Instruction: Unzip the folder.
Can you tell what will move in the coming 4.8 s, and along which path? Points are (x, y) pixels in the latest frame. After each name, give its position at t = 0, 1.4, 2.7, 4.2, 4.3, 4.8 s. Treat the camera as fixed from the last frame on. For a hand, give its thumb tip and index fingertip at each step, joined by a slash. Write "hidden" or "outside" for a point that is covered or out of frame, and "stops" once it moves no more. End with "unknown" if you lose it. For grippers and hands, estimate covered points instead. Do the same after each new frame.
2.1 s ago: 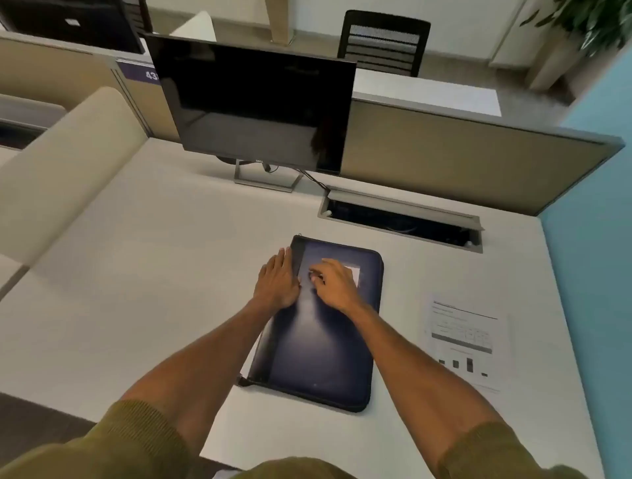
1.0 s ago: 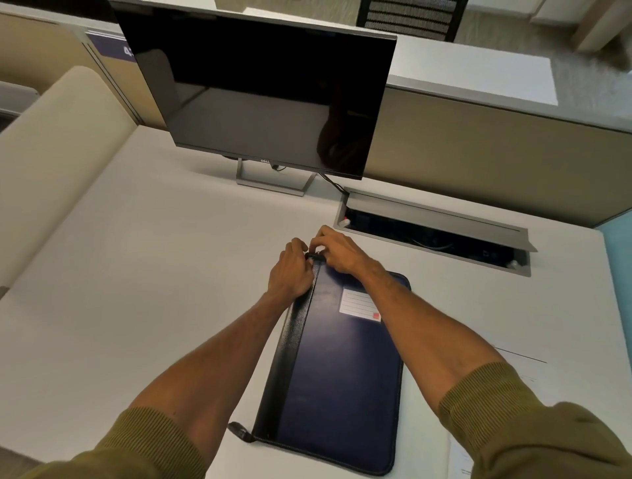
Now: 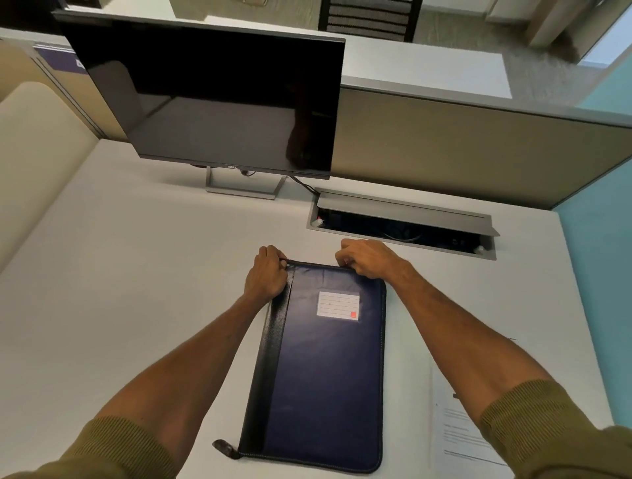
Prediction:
navy blue zippered folder: (318, 360) (321, 361) (319, 370) (324, 372) (325, 373) (324, 380)
left hand: (278, 262)/(279, 260) (374, 277)/(373, 269) (388, 315)/(399, 302) (372, 389)/(389, 372) (374, 387)/(392, 368) (363, 415)/(366, 394)
right hand: (350, 261)/(346, 265) (394, 283)/(393, 283) (391, 396)/(386, 392) outside/(384, 478) outside (374, 467)/outside

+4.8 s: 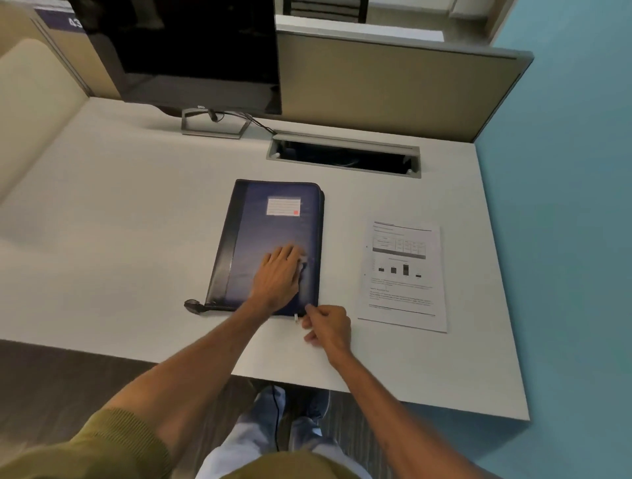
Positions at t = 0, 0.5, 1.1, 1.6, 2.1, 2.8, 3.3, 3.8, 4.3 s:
left hand: (299, 267)/(302, 256) (300, 325)/(283, 322) (290, 317)/(279, 318) (262, 318)/(257, 319) (209, 316)/(203, 313) (200, 313)/(201, 307) (195, 314)/(194, 307) (194, 309)/(193, 299) (180, 306)/(177, 298)
right hand: (309, 306)/(305, 320) (307, 304)/(302, 314) (302, 303)/(302, 316) (310, 297)/(308, 311) (318, 288)/(315, 303) (321, 285)/(319, 300) (314, 286)/(310, 303) (311, 288)/(307, 304) (312, 282)/(306, 296)

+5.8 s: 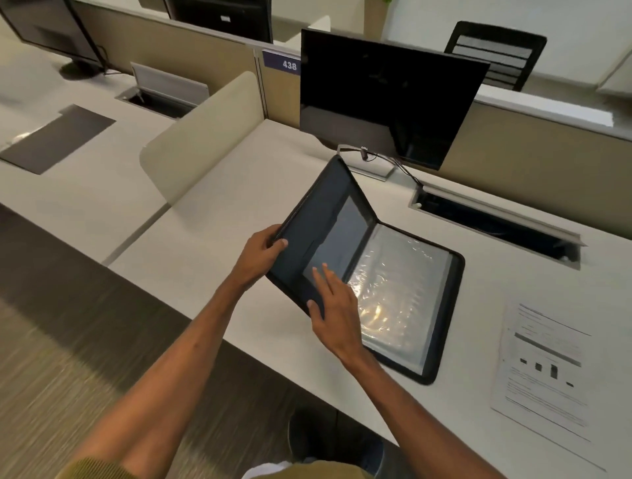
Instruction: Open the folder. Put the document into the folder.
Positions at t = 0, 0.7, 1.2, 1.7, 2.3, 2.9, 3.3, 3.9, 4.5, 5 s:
navy blue zippered folder: (361, 272) (357, 280) (375, 285) (370, 282) stops
printed paper document with bar chart: (548, 375) (548, 375) (548, 375) (548, 375) (537, 368) (537, 372) (533, 373) (604, 318) (581, 323) (516, 314)
left hand: (284, 240)/(291, 232) (285, 267)/(267, 246) (303, 275)/(284, 255) (382, 277)/(374, 250) (528, 334)/(517, 303) (523, 341)/(505, 323) (517, 339)/(506, 330) (583, 302)/(587, 291) (564, 318)/(564, 309) (488, 288)/(489, 294)
right hand: (309, 299)/(316, 267) (378, 311)/(394, 287) (400, 319)/(413, 296) (459, 331)/(474, 311) (584, 373)/(604, 360) (608, 391)/(625, 385) (608, 384)/(603, 375) outside (628, 364)/(630, 355) (569, 331)/(560, 325)

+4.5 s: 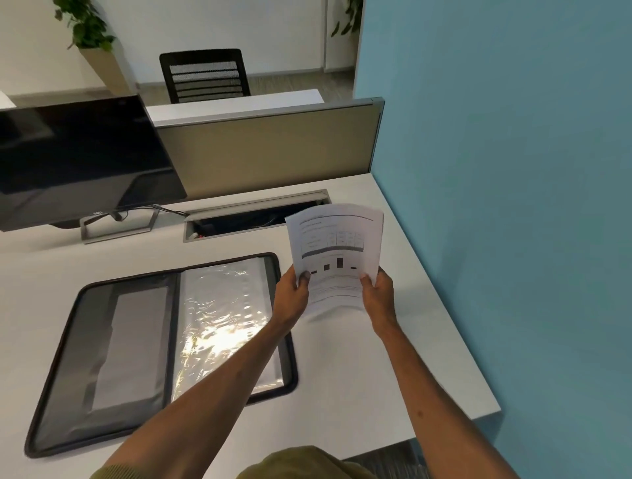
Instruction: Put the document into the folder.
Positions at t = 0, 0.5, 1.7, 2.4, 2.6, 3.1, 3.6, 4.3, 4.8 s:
printed paper document with bar chart: (336, 262) (294, 285) (275, 269) (245, 275) (257, 269) (298, 255) (315, 247) (262, 207) (212, 200)
left hand: (307, 272)/(309, 263) (246, 286)/(255, 288) (147, 315)/(160, 321) (47, 370)/(59, 373) (104, 340)/(97, 326) (211, 285)/(206, 262) (223, 282)/(217, 261) (210, 282)/(212, 270) (197, 270)/(205, 266)
right hand: (364, 275)/(366, 266) (322, 277)/(320, 274) (295, 271)/(295, 266) (262, 272)/(262, 269) (273, 267)/(274, 264) (314, 254)/(315, 252) (329, 249)/(330, 246) (279, 213)/(277, 211) (233, 204)/(229, 206)

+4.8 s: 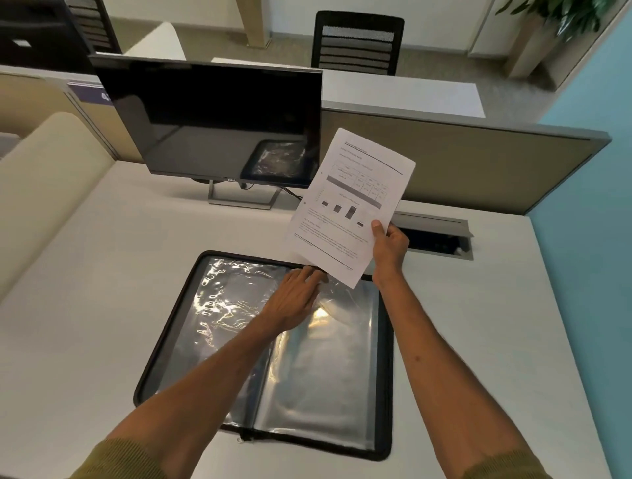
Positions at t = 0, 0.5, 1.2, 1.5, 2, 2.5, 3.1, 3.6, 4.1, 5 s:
printed paper document with bar chart: (350, 207) (348, 196) (341, 225) (346, 229) (343, 230) (335, 257) (337, 265) (335, 280) (332, 292) (329, 304)
left hand: (318, 285)/(325, 280) (325, 288)/(333, 280) (327, 281)/(330, 277) (311, 273)/(312, 270) (300, 268)/(300, 263) (303, 269)/(303, 263) (303, 273)/(302, 266) stops
right hand: (376, 223)/(370, 223) (372, 216)/(367, 218) (371, 232)/(369, 232) (373, 238)/(372, 237) (370, 234)/(369, 234) (360, 252)/(360, 253) (370, 245)/(372, 246) (370, 253)/(369, 252) (368, 249)/(363, 251) (355, 246)/(351, 241)

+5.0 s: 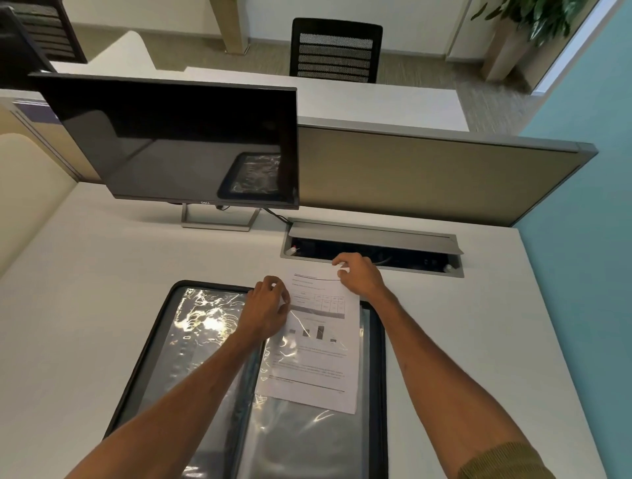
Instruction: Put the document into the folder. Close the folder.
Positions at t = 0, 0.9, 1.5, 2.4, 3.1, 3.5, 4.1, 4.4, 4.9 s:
navy blue zippered folder: (251, 385) (251, 385) (250, 388) (245, 397) (243, 401) (240, 422) (287, 478) (323, 439) (332, 407)
printed paper document with bar chart: (315, 335) (309, 381) (308, 401) (330, 378) (330, 378) (330, 378) (330, 378) (330, 378) hidden
left hand: (289, 304)/(285, 296) (289, 303)/(287, 294) (287, 301)/(285, 294) (180, 356)/(176, 332) (137, 379)/(119, 360) (139, 386)/(115, 367) (234, 372)/(232, 360) (321, 402)/(322, 362) (326, 433)/(323, 382)
right hand: (341, 271)/(336, 266) (315, 299)/(324, 304) (317, 318)/(315, 315) (257, 357)/(253, 335) (221, 406)/(227, 374) (226, 420)/(229, 381) (264, 403)/(261, 390) (338, 390)/(337, 377) (384, 412)/(391, 389)

